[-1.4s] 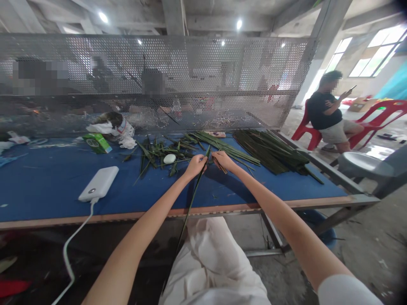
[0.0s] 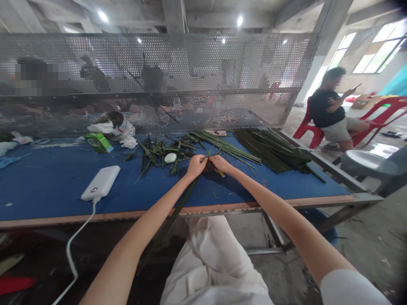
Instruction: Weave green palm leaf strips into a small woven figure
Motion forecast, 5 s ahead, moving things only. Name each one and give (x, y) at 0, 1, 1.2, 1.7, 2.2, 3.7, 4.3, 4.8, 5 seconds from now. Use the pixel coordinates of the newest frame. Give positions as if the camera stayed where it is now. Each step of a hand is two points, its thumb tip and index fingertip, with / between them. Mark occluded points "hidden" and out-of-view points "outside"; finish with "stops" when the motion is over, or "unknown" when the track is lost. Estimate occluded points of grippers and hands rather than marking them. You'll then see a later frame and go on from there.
long green palm leaf strip: (188, 191) (195, 182) (194, 182) (195, 183) (196, 183) (197, 178) (200, 171) (203, 172) (203, 171)
small slim cutting tool: (218, 170) (220, 163) (220, 163) (217, 167) (216, 165) (217, 167) (221, 160) stops
right hand: (209, 157)/(211, 166) (213, 149)/(215, 155) (213, 151)/(213, 156) (210, 156)/(213, 163) (209, 153)/(211, 156) (209, 156)/(212, 161) (216, 148)/(219, 156) (215, 151)/(220, 158) (213, 153)/(219, 160)

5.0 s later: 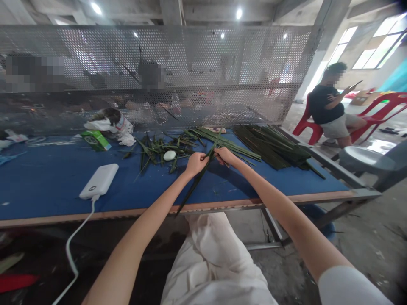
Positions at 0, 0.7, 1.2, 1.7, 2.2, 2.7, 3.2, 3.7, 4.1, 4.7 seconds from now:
long green palm leaf strip: (203, 169) (205, 163) (206, 160) (206, 159) (211, 152) (211, 152) (208, 152) (214, 147) (212, 148) (210, 148)
left hand: (209, 157)/(201, 163) (211, 154)/(210, 159) (210, 156)/(208, 163) (208, 156)/(207, 162) (211, 154)/(211, 160) (210, 155)/(208, 162) (207, 154)/(206, 161) (211, 154)/(212, 159) (211, 154)/(209, 161) (209, 155)/(206, 162)

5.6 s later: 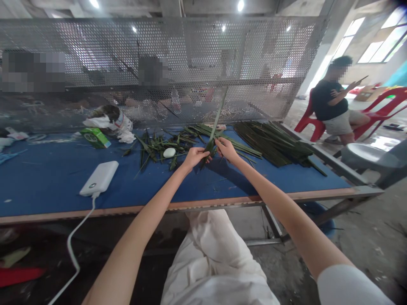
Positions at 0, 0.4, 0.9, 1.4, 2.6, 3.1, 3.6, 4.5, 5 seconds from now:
long green palm leaf strip: (212, 137) (210, 139) (210, 140) (218, 145) (203, 154) (198, 176) (191, 178) (191, 180) (190, 181)
small slim cutting tool: (220, 152) (219, 158) (219, 158) (216, 160) (214, 153) (201, 160) (221, 146) (221, 151) (221, 150)
left hand: (211, 151)/(211, 156) (208, 150)/(207, 156) (206, 152)/(205, 158) (205, 152)/(205, 158) (201, 138)/(204, 148) (197, 142)/(199, 144) (204, 148)/(204, 153) (207, 153)/(205, 160) (207, 154)/(205, 161)
right hand: (213, 139)/(218, 145) (210, 146)/(213, 154) (210, 147)/(215, 155) (209, 151)/(213, 159) (206, 147)/(214, 154) (198, 170)/(206, 175) (215, 137)/(219, 147) (218, 143)/(220, 150) (219, 143)/(221, 149)

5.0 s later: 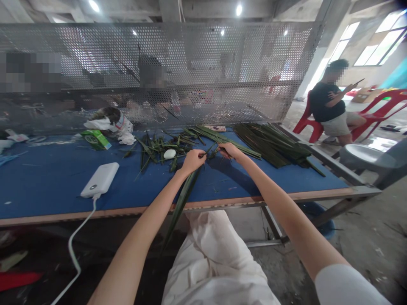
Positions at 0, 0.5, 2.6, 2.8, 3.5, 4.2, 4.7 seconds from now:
long green palm leaf strip: (190, 182) (189, 183) (188, 183) (190, 182) (195, 177) (195, 172) (197, 172)
small slim cutting tool: (221, 151) (222, 150) (218, 157) (217, 160) (219, 156) (223, 155) (216, 162)
right hand: (219, 144)/(221, 150) (220, 145)/(223, 151) (212, 152)/(218, 158) (208, 155)/(215, 161) (213, 149)/(216, 153) (218, 148)/(222, 151) (208, 156)/(214, 160)

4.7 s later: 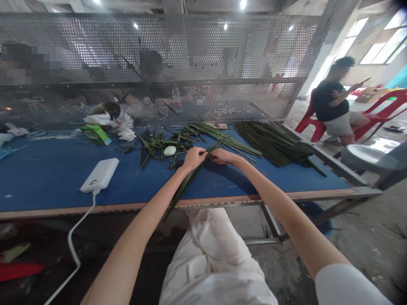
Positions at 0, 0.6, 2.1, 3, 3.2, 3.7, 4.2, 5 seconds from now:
long green palm leaf strip: (196, 169) (203, 160) (205, 159) (209, 151) (209, 153) (207, 151) (214, 142) (212, 146)
small slim cutting tool: (216, 159) (223, 150) (220, 155) (221, 154) (218, 158) (218, 156) stops
right hand: (209, 154)/(215, 158) (217, 143)/(218, 145) (212, 148)/(213, 151) (215, 148)/(220, 152) (212, 151)/(217, 156) (210, 149)/(212, 152) (214, 141)/(219, 147) (216, 148)/(216, 152)

